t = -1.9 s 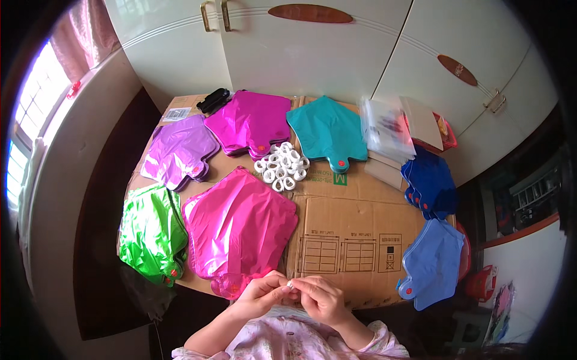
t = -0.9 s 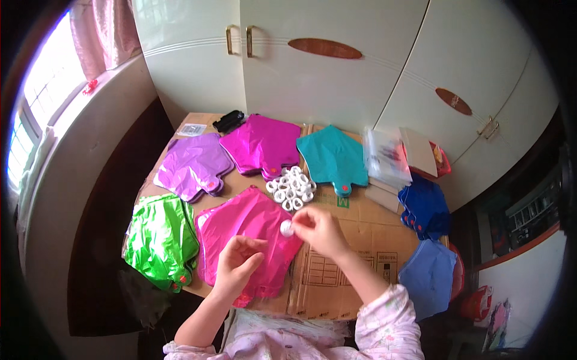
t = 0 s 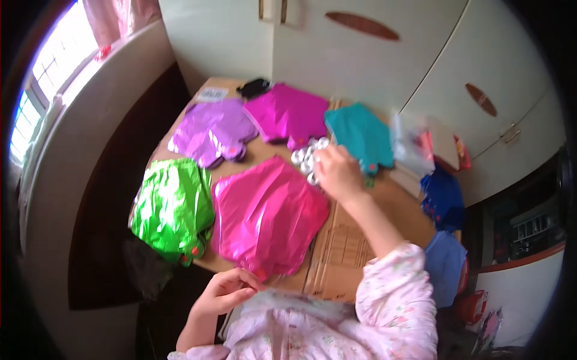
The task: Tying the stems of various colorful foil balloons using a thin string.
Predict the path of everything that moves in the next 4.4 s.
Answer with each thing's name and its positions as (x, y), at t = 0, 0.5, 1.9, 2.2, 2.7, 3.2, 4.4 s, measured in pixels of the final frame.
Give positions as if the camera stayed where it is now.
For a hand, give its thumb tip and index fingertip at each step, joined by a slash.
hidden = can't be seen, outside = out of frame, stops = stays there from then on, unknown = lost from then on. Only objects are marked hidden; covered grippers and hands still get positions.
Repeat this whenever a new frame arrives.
left hand: (255, 293)/(257, 288) (243, 273)/(243, 263) (257, 298)/(258, 294) (255, 297)/(255, 294) (253, 299)/(253, 295) (255, 305)/(255, 303) (258, 330)/(262, 325)
right hand: (320, 161)/(318, 156) (314, 316)/(312, 303) (288, 309)/(284, 301) (285, 315)/(281, 310) (289, 315)/(290, 310) (270, 310)/(271, 300) (329, 343)/(328, 323)

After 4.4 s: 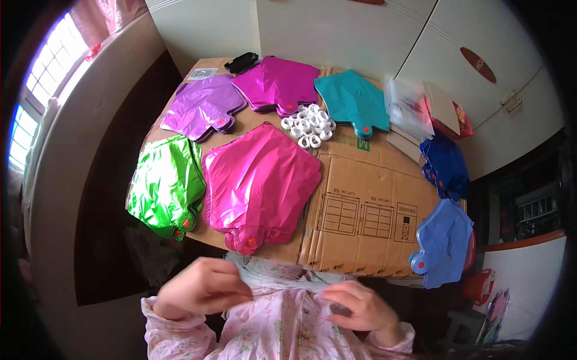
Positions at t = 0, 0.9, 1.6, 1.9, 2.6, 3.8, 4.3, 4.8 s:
white ribbon string: (270, 289) (251, 299) (225, 293) (228, 299) (234, 272) hidden (48, 211) (320, 235)
left hand: (246, 301)/(249, 296) (246, 301)/(246, 297) (225, 301)/(232, 300) (222, 303)/(231, 304) (229, 281)/(234, 272) unknown
right hand: (327, 318)/(325, 296) (262, 307)/(262, 303) (248, 301)/(245, 298) (248, 300)/(246, 298) (247, 291)/(244, 287) (261, 276)/(257, 274) (267, 299)/(261, 281) (364, 223)/(352, 233)

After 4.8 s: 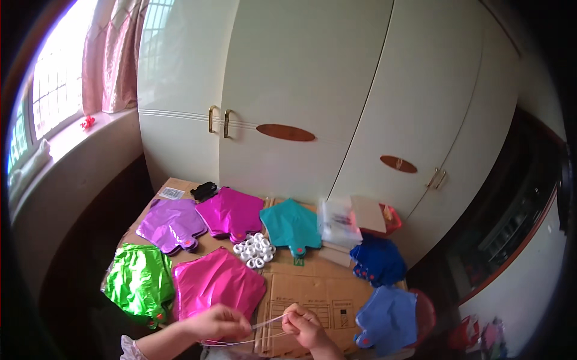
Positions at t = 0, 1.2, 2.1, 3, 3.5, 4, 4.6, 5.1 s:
white ribbon string: (261, 325) (243, 323) (211, 333) (118, 328) (113, 233) (230, 288) (248, 308) (244, 316)
left hand: (245, 328)/(249, 331) (242, 331)/(249, 329) (213, 341)/(216, 337) (119, 334)/(119, 329) (104, 226)/(113, 225) (224, 296)/(232, 287) (239, 315)/(246, 310) (239, 323)/(248, 316)
right hand: (292, 314)/(285, 321) (249, 344)/(249, 341) (223, 351)/(221, 347) outside outside/(231, 346) (241, 316)/(239, 315) (249, 327)/(247, 323) (249, 329)/(248, 327)

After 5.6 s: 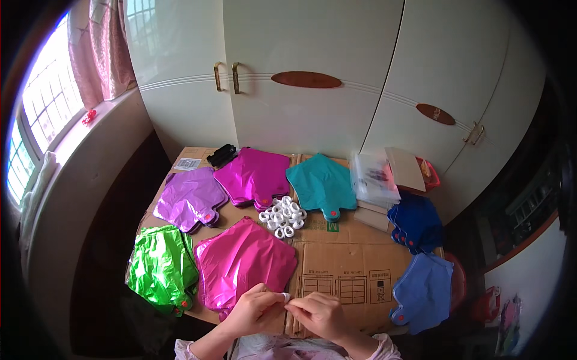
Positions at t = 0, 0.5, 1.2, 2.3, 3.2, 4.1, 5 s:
white ribbon string: (286, 298) (283, 293) (292, 293) (287, 295) (289, 214) hidden hidden
left hand: (281, 308)/(285, 297) (279, 301)/(288, 295) (288, 305)/(293, 292) (284, 300)/(289, 299) (245, 264)/(242, 254) (274, 239)/(279, 237) outside/(260, 359)
right hand: (288, 307)/(294, 305) (289, 297)/(285, 294) (290, 300)/(297, 299) (293, 302)/(288, 291) (289, 219)/(291, 217) (292, 235)/(294, 234) outside/(298, 359)

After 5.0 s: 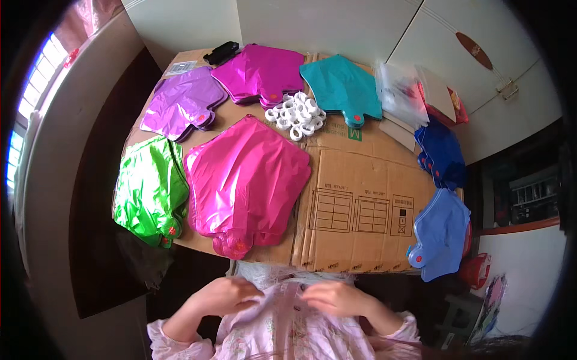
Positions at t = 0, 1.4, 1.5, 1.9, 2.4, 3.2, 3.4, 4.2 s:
white ribbon string: hidden hidden hidden (265, 283) (265, 287) (247, 299) (230, 294) (229, 291)
left hand: (257, 305)/(261, 296) (262, 276)/(262, 269) (261, 283)/(260, 278) (254, 285)/(255, 272) (252, 298)/(251, 295) (247, 306)/(245, 301) (219, 298)/(223, 300) (228, 296)/(230, 301)
right hand: (310, 307)/(304, 297) (269, 276)/(270, 271) (270, 283)/(271, 281) (268, 285)/(268, 280) (283, 285)/(285, 278) (249, 306)/(242, 279) (242, 295)/(240, 295) (243, 292)/(238, 291)

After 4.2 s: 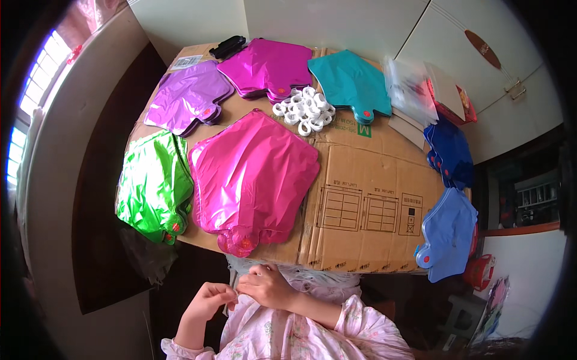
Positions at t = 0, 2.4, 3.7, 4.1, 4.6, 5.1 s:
white ribbon string: (234, 290) hidden (282, 280) (262, 258) (240, 274) (224, 286)
right hand: (247, 291)/(242, 289) (272, 303)/(269, 288) (286, 271)/(285, 268) (274, 285)/(273, 280) (260, 289)/(257, 287) (247, 293)/(246, 291)

